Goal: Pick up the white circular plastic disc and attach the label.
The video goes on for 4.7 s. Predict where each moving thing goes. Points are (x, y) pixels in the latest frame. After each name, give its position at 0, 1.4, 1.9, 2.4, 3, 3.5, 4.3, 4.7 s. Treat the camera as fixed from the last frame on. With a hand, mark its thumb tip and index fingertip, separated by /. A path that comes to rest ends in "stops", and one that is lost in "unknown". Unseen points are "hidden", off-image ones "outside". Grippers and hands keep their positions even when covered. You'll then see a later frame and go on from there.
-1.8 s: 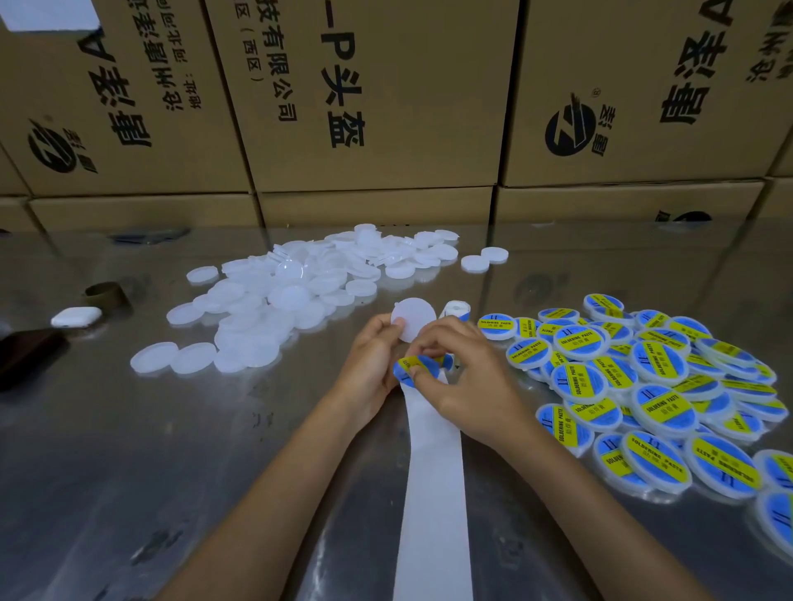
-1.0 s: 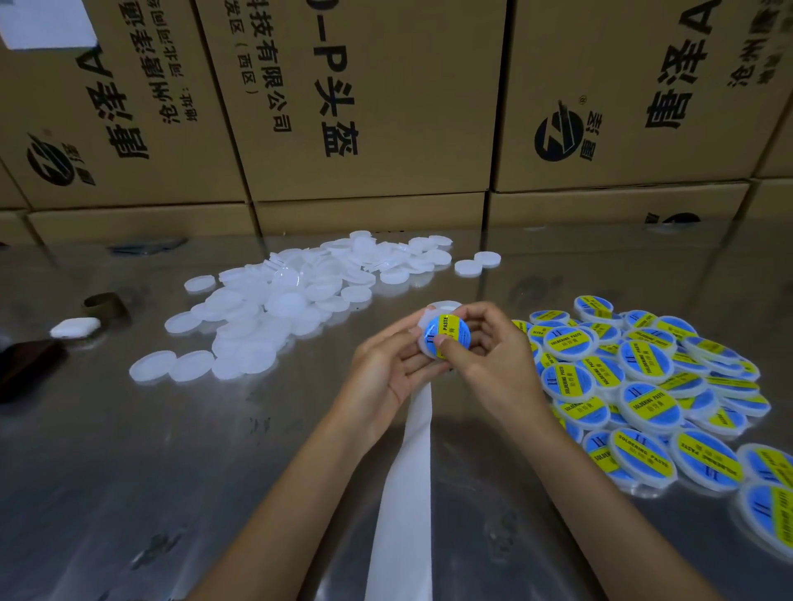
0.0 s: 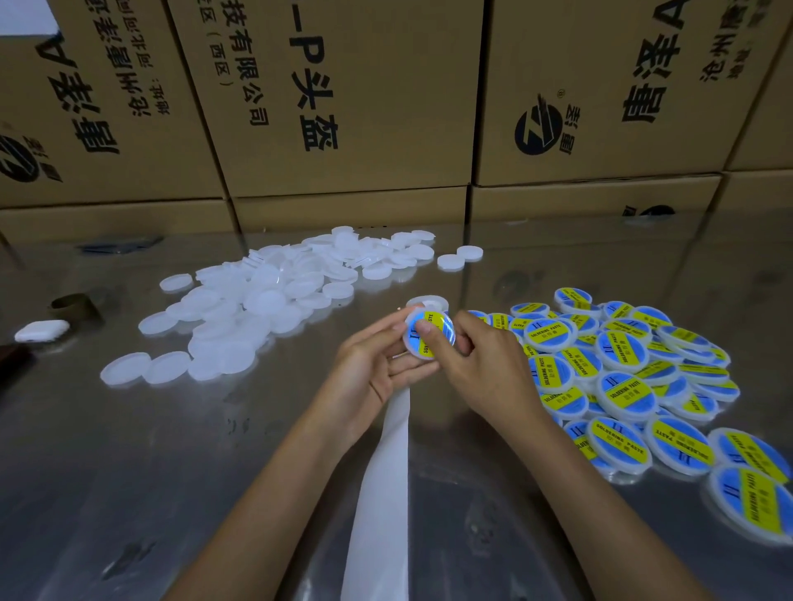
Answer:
white plastic disc: (429, 335) (418, 349) (464, 310) hidden hidden hidden hidden hidden
label roll with white backing strip: (388, 465) (388, 465) (388, 465) (388, 465) (396, 430) (401, 413) (425, 443) (433, 449)
round blue and yellow label: (429, 335) (418, 349) (464, 310) hidden hidden hidden hidden hidden
left hand: (405, 326)/(426, 307) (411, 327)/(416, 326) (439, 348)/(425, 300) (368, 336)/(377, 322) (343, 292)/(329, 283) (355, 289)/(336, 271) (372, 325)/(373, 305) (381, 330)/(387, 308)
right hand: (422, 325)/(466, 355) (396, 356)/(454, 366) (485, 301)/(475, 347) (516, 319)/(494, 320) (446, 326)/(439, 339) (441, 325)/(436, 342) (434, 359)/(429, 367) (417, 354)/(415, 363)

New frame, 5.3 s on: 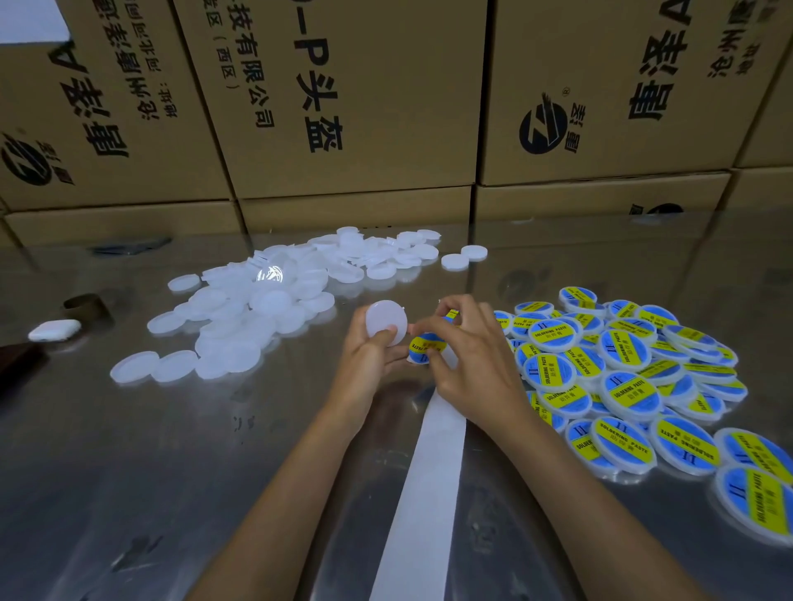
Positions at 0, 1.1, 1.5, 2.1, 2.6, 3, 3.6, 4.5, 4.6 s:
white plastic disc: (385, 322) (406, 309) (431, 317) (430, 314) (438, 322) (441, 323) (436, 322) stops
label roll with white backing strip: (437, 446) (420, 453) stops
round blue and yellow label: (426, 347) (436, 318) (441, 320) (431, 314) (438, 322) (441, 323) (436, 322) stops
left hand: (392, 329)/(392, 308) (389, 303)/(416, 302) (411, 310)/(439, 310) (409, 308)/(439, 309) (416, 311)/(449, 315) (422, 317)/(452, 323) (417, 315)/(446, 317) (408, 315)/(432, 312) (408, 315)/(430, 303)
right hand: (435, 350)/(416, 332) (431, 320)/(447, 306) (430, 322)/(452, 307) (422, 321)/(464, 283) (440, 312)/(461, 323) (423, 318)/(464, 323) (435, 311)/(462, 324) (440, 317)/(453, 322) (450, 311)/(454, 321)

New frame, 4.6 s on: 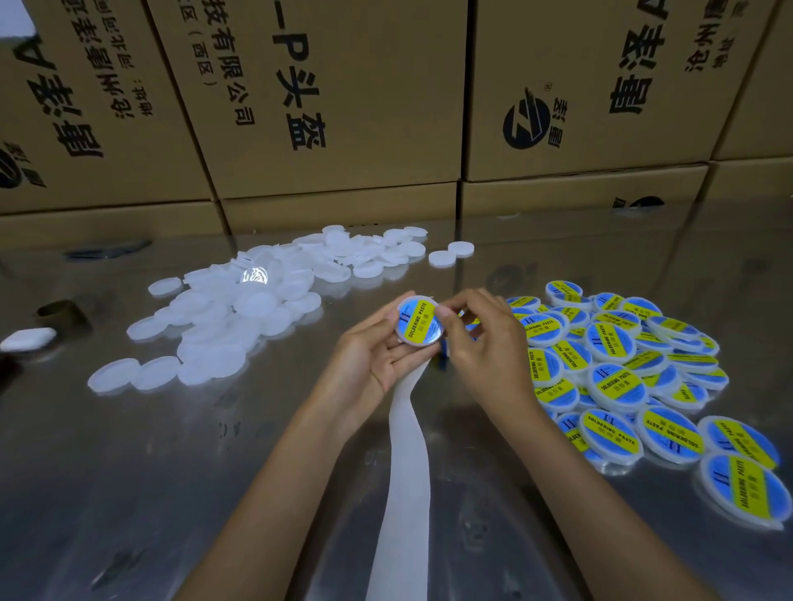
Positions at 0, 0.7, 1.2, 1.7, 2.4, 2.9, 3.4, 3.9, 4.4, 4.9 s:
white plastic disc: (419, 321) (527, 319) (517, 323) stops
white plastic disc: hidden hidden hidden (305, 301) (327, 307) (391, 308) (381, 316) (385, 319) (389, 329) (415, 334)
label roll with white backing strip: (410, 454) (410, 454) (410, 454) (418, 424) (407, 442) (436, 447) (430, 450) (437, 451) (419, 453) (419, 453)
round blue and yellow label: (419, 321) (527, 319) (517, 323) stops
round blue and yellow label: hidden (427, 345) (427, 345) (428, 346) (419, 373) (416, 379) (413, 376) (415, 373) (424, 325) (424, 330)
left hand: (395, 314)/(417, 301) (366, 319)/(384, 311) (297, 338)/(297, 312) (297, 311)/(299, 311) (324, 307)/(319, 305) (381, 306)/(382, 308) (374, 313)/(377, 314) (375, 315)/(381, 316) (384, 325)/(386, 327) (396, 327)/(416, 306)
right hand: (438, 308)/(442, 319) (523, 331)/(554, 325) (465, 332)/(466, 330) (457, 316)/(448, 362) (426, 367)/(427, 358) (426, 370)/(413, 343) (417, 362)/(402, 340) (421, 357)/(405, 350) (433, 324)/(437, 316) (418, 336)/(433, 316)

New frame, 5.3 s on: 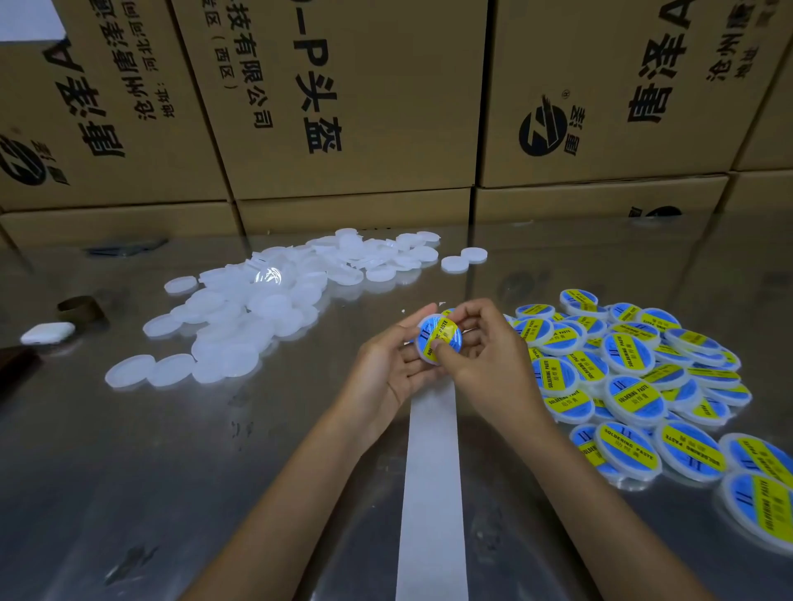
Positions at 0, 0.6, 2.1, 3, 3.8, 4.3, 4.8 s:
white plastic disc: (437, 338) (451, 343) (424, 344) (538, 328) stops
white plastic disc: hidden hidden hidden hidden (313, 327) (318, 332) (324, 338)
round blue and yellow label: (439, 337) (451, 343) (424, 344) (538, 328) stops
left hand: (417, 332)/(439, 308) (427, 331)/(460, 316) (417, 329)/(422, 318) (379, 331)/(392, 323) (316, 334)/(306, 330) (323, 333)/(316, 317) (335, 332)/(303, 322)
right hand: (435, 344)/(449, 323) (438, 321)/(472, 334) (408, 359)/(428, 322) (528, 334)/(546, 313) (444, 350)/(448, 329) (453, 343)/(456, 323) (454, 342)/(454, 324)

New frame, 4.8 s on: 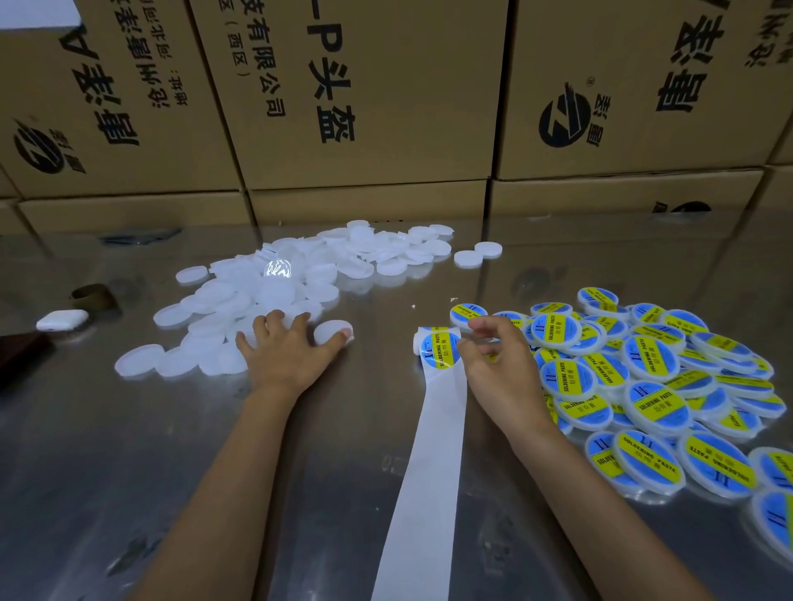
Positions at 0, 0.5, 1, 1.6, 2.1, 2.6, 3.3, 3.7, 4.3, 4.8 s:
white plastic disc: (332, 332) (345, 330) (384, 328) (388, 320) (390, 329) (419, 332) (437, 338) (434, 332) (451, 347) (442, 342)
label roll with white backing strip: (436, 456) (419, 457) (416, 458) (429, 463) (426, 461) (427, 468) stops
round blue and yellow label: (441, 349) (434, 354) (433, 362) (427, 371) (429, 356) (449, 331) (441, 336) (435, 330) (452, 347) (442, 342)
left hand: (343, 326)/(311, 315) (360, 340)/(336, 318) (386, 337)/(392, 303) (390, 328)/(396, 298) (393, 332)/(402, 302) (397, 300)/(435, 305) (409, 298)/(450, 306) (410, 299)/(449, 302) (428, 309)/(471, 313) (423, 307)/(459, 308)
right hand: (466, 341)/(466, 322) (465, 339)/(466, 323) (435, 361)/(438, 328) (430, 367)/(421, 356) (432, 349)/(430, 341) (437, 335)/(449, 311) (429, 341)/(436, 315) (425, 340)/(438, 298) (466, 310)/(482, 331) (461, 313)/(467, 323)

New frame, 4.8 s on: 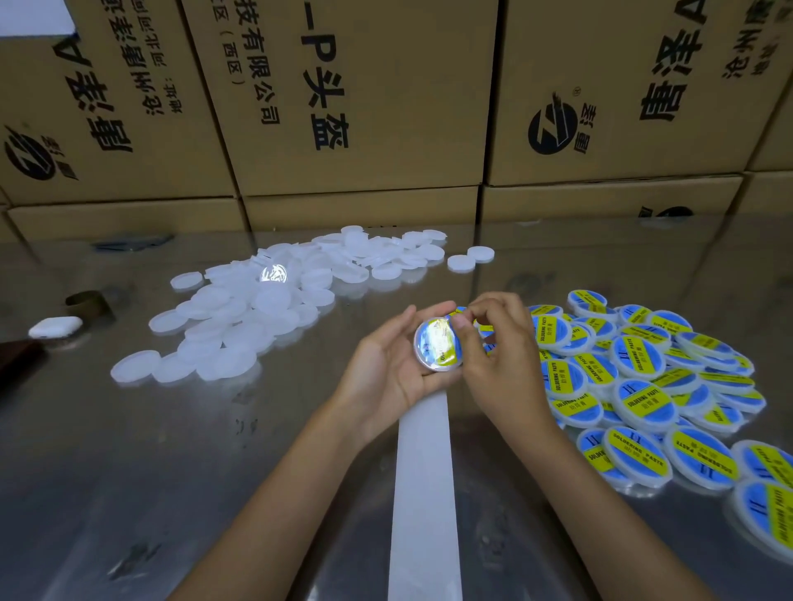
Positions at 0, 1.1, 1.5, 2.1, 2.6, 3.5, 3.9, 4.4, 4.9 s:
white plastic disc: (439, 343) (438, 346) (429, 344) (573, 332) (581, 343) stops
white plastic disc: hidden hidden hidden hidden hidden hidden (353, 300) (395, 317) (408, 315)
label roll with white backing strip: (424, 461) (424, 461) (424, 461) (424, 461) (424, 461) (402, 446) (420, 457) (418, 473) (415, 466)
round blue and yellow label: (439, 343) (438, 346) (429, 344) (573, 332) (581, 343) stops
left hand: (420, 309)/(455, 311) (430, 357)/(456, 313) (415, 322)/(443, 318) (360, 333)/(379, 325) (321, 330)/(324, 310) (320, 300)/(325, 305) (346, 303)/(350, 301) (374, 318)/(383, 312) (387, 313)/(397, 307)
right hand: (456, 316)/(462, 325) (461, 318)/(462, 328) (416, 361)/(447, 331) (559, 343)/(598, 333) (451, 355)/(450, 329) (416, 373)/(419, 358) (434, 362)/(424, 340) (433, 362)/(430, 347) (432, 354)/(432, 349)

